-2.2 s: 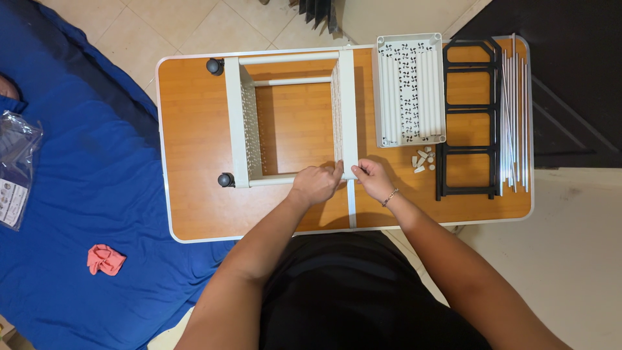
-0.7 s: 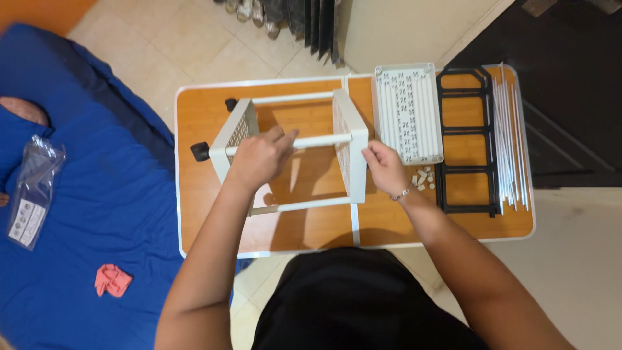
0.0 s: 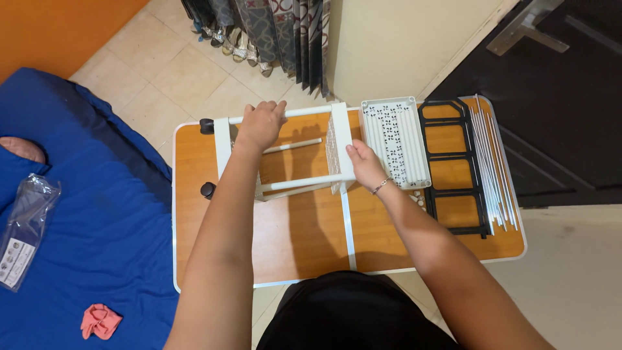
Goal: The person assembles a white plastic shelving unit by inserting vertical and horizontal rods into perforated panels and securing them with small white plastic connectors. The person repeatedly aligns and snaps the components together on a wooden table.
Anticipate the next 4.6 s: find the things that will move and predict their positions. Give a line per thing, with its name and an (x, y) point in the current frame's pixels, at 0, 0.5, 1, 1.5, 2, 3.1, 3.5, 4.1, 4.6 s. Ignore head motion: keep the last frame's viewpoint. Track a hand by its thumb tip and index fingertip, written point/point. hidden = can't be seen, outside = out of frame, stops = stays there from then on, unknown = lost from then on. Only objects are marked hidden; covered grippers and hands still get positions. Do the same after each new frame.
empty white perforated tray: (340, 146) (338, 143) (338, 145) (335, 150) (336, 151) (365, 203) (360, 193) (399, 172) (385, 148)
white plastic rod: (282, 114) (279, 114) (280, 114) (277, 115) (279, 115) (280, 116) (289, 134) stops
left hand: (285, 117)/(284, 99) (334, 181)/(335, 167) (336, 184)/(327, 182) (334, 188)/(323, 183) (327, 188)/(329, 174) (335, 177)/(323, 167) (336, 186)/(327, 177) (356, 202)/(349, 183) (351, 184)/(345, 168)
right hand: (348, 146)/(340, 149) (346, 146)/(339, 150) (345, 149)/(338, 153) (343, 163)/(336, 159) (345, 166)/(337, 160) (382, 257)/(380, 254) (380, 256)/(378, 251) (427, 243)/(418, 231) (427, 176)/(432, 177)

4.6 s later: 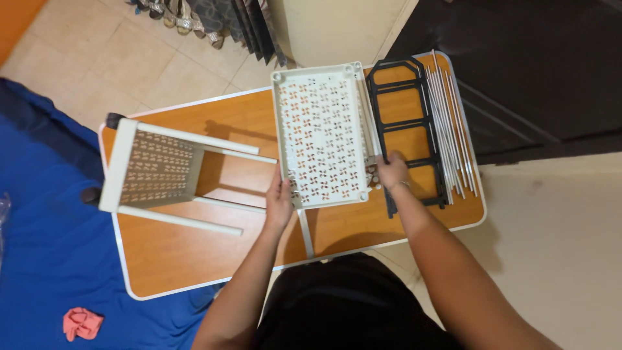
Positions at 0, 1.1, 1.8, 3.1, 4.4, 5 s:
empty white perforated tray: (321, 137) (305, 140) (295, 140) (312, 130) (328, 131) (344, 127)
white perforated tray holding rods: (365, 115) (350, 119) (344, 119) (351, 112) (330, 127) (344, 123)
left hand: (287, 180)/(281, 162) (277, 178)/(271, 163) (269, 179)/(264, 165) (302, 158)/(294, 145) (307, 144)/(297, 136) (319, 138)/(308, 133)
right hand: (380, 158)/(387, 158) (378, 148)/(380, 152) (378, 148)/(378, 142) (397, 141)/(391, 138) (368, 154)/(367, 149) (382, 151)/(378, 147)

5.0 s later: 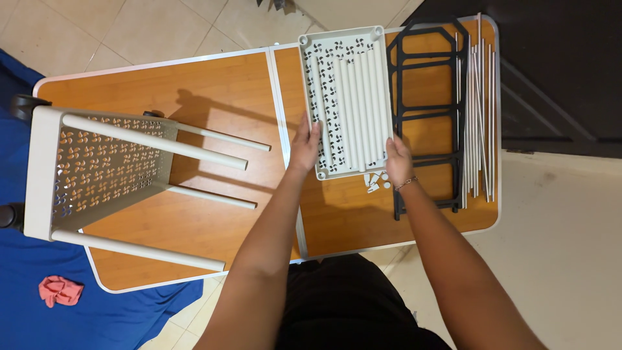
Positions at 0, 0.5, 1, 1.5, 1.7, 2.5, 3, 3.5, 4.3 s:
white wheeled shelf base with posts: (99, 172) (99, 172) (123, 178) (154, 172) (153, 172) (158, 170) (151, 170) (147, 173) (146, 177)
white plastic rod: (157, 143) (157, 143) (184, 147) (205, 136) (208, 137) (212, 135) (270, 105) (322, 101) (338, 95)
left hand: (317, 122)/(304, 111) (305, 152)/(289, 136) (100, 214)/(34, 200) (123, 182)/(101, 145) (120, 179)/(97, 142) (117, 180)/(98, 144) (110, 175)/(86, 140) stops
right hand: (389, 139)/(384, 131) (390, 129)/(398, 112) (228, 187)/(223, 155) (223, 179)/(220, 161) (225, 175)/(228, 161) (228, 170)/(239, 158) (299, 148)/(297, 149) (330, 146)/(335, 145) (324, 143)/(330, 140)

